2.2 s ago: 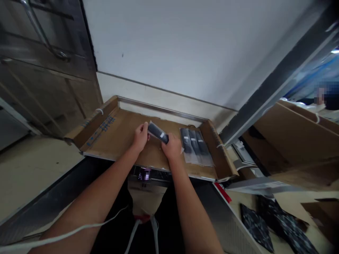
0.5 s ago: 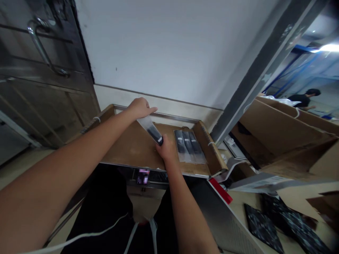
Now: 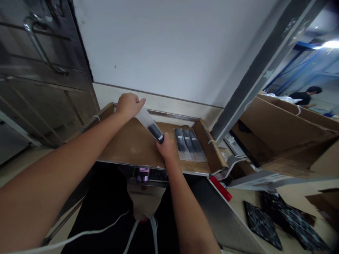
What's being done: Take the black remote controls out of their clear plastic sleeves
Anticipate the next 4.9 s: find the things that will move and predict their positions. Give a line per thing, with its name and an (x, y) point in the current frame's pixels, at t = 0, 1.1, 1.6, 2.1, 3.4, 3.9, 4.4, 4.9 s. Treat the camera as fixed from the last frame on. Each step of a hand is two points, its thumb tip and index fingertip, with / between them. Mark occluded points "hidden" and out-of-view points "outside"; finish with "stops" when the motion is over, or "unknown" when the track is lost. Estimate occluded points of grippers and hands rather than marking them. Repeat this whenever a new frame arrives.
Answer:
black remote control: (158, 135) (156, 133) (156, 132) (157, 132) (120, 127) (116, 128) (120, 127) (120, 127)
clear plastic sleeve: (148, 123) (112, 130) (114, 130) (116, 130) (107, 128) stops
left hand: (146, 101)/(138, 106) (129, 108)/(118, 107) unknown
right hand: (159, 141)/(162, 137) (157, 138)/(163, 138) (157, 138)/(163, 137) (158, 137)/(163, 138) (123, 131)/(125, 128) (123, 133)/(125, 132) (141, 131)/(140, 131) (166, 137)/(168, 134)

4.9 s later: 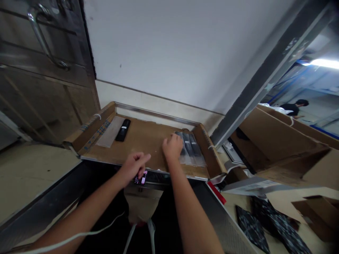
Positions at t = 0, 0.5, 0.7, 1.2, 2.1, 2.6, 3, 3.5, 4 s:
black remote control: (180, 143) (162, 141) (160, 140) (152, 141) (153, 138) (158, 135) (162, 134) stops
clear plastic sleeve: (182, 147) (164, 144) (162, 143) (155, 143) (154, 140) (158, 132) (161, 130) stops
left hand: (152, 155)/(141, 165) (142, 136)/(138, 141) (143, 135)/(139, 140) (142, 128)/(141, 138) (147, 123)/(143, 136) (156, 112)/(151, 125) (162, 112)/(157, 123) (164, 113)/(156, 116) (168, 113)/(162, 117)
right hand: (167, 140)/(169, 137) (160, 144)/(166, 140) (156, 143)/(162, 141) (152, 145)/(155, 140) (153, 145)/(157, 141) (159, 146)/(160, 141) (162, 142)/(161, 140) (167, 144)/(168, 137) (162, 143)/(164, 139)

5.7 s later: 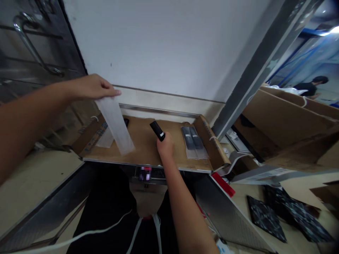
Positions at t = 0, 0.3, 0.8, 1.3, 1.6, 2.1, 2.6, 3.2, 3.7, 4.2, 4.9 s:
black remote control: (160, 133) (155, 137) (154, 138) (154, 138) (154, 138) (154, 138) (153, 138) (141, 137) (138, 135) (129, 131) (127, 131)
clear plastic sleeve: hidden (122, 136) (137, 143) (133, 142) (131, 143) (107, 129) (108, 132) stops
right hand: (160, 138)/(162, 135) (154, 138)/(158, 136) (137, 132)/(139, 143) (133, 151)/(129, 157) (138, 155)/(131, 166) (104, 136)/(104, 140) (156, 145)/(163, 140) (142, 137)/(147, 139) (133, 147)/(143, 133) (127, 144)/(136, 131) (125, 142)/(132, 136)

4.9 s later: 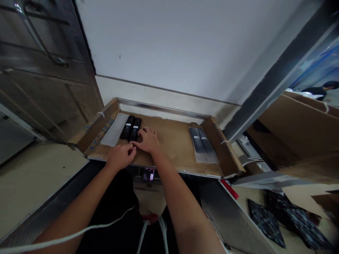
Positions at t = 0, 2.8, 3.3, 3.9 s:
black remote control: (197, 140) (169, 137) stops
clear plastic sleeve: (198, 145) (172, 139) stops
left hand: (136, 148)/(131, 154) (122, 170)/(122, 177) (158, 129)/(158, 137) (154, 128)/(156, 137)
right hand: (132, 141)/(139, 135) (168, 142)/(175, 136) (168, 145)/(171, 140) (167, 144)/(172, 140)

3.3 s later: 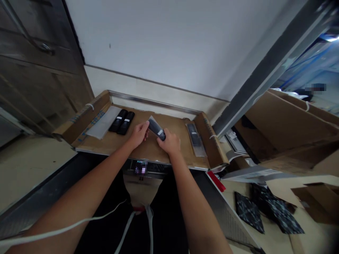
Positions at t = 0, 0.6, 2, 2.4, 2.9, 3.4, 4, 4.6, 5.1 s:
black remote control: (159, 132) (159, 132) (169, 128) (174, 128) (168, 127) (164, 124) (161, 132) (164, 134) (166, 137)
clear plastic sleeve: (160, 133) (161, 134) (170, 122) (167, 119) (163, 121) (159, 116) (153, 116) (131, 109) (140, 129)
left hand: (149, 122)/(149, 131) (145, 121)/(148, 131) (174, 106)/(162, 118) (151, 101)/(149, 112) (158, 101)/(149, 109) (155, 93)/(148, 100) (160, 89)/(153, 93) (141, 82)/(134, 86) (148, 97)/(146, 96)
right hand: (159, 138)/(162, 133) (158, 138)/(164, 134) (166, 135)/(170, 129) (178, 136)/(179, 128) (175, 135)/(176, 127) (172, 136)/(172, 127) (162, 138)/(165, 129) (161, 134)/(168, 134) (153, 135)/(152, 127)

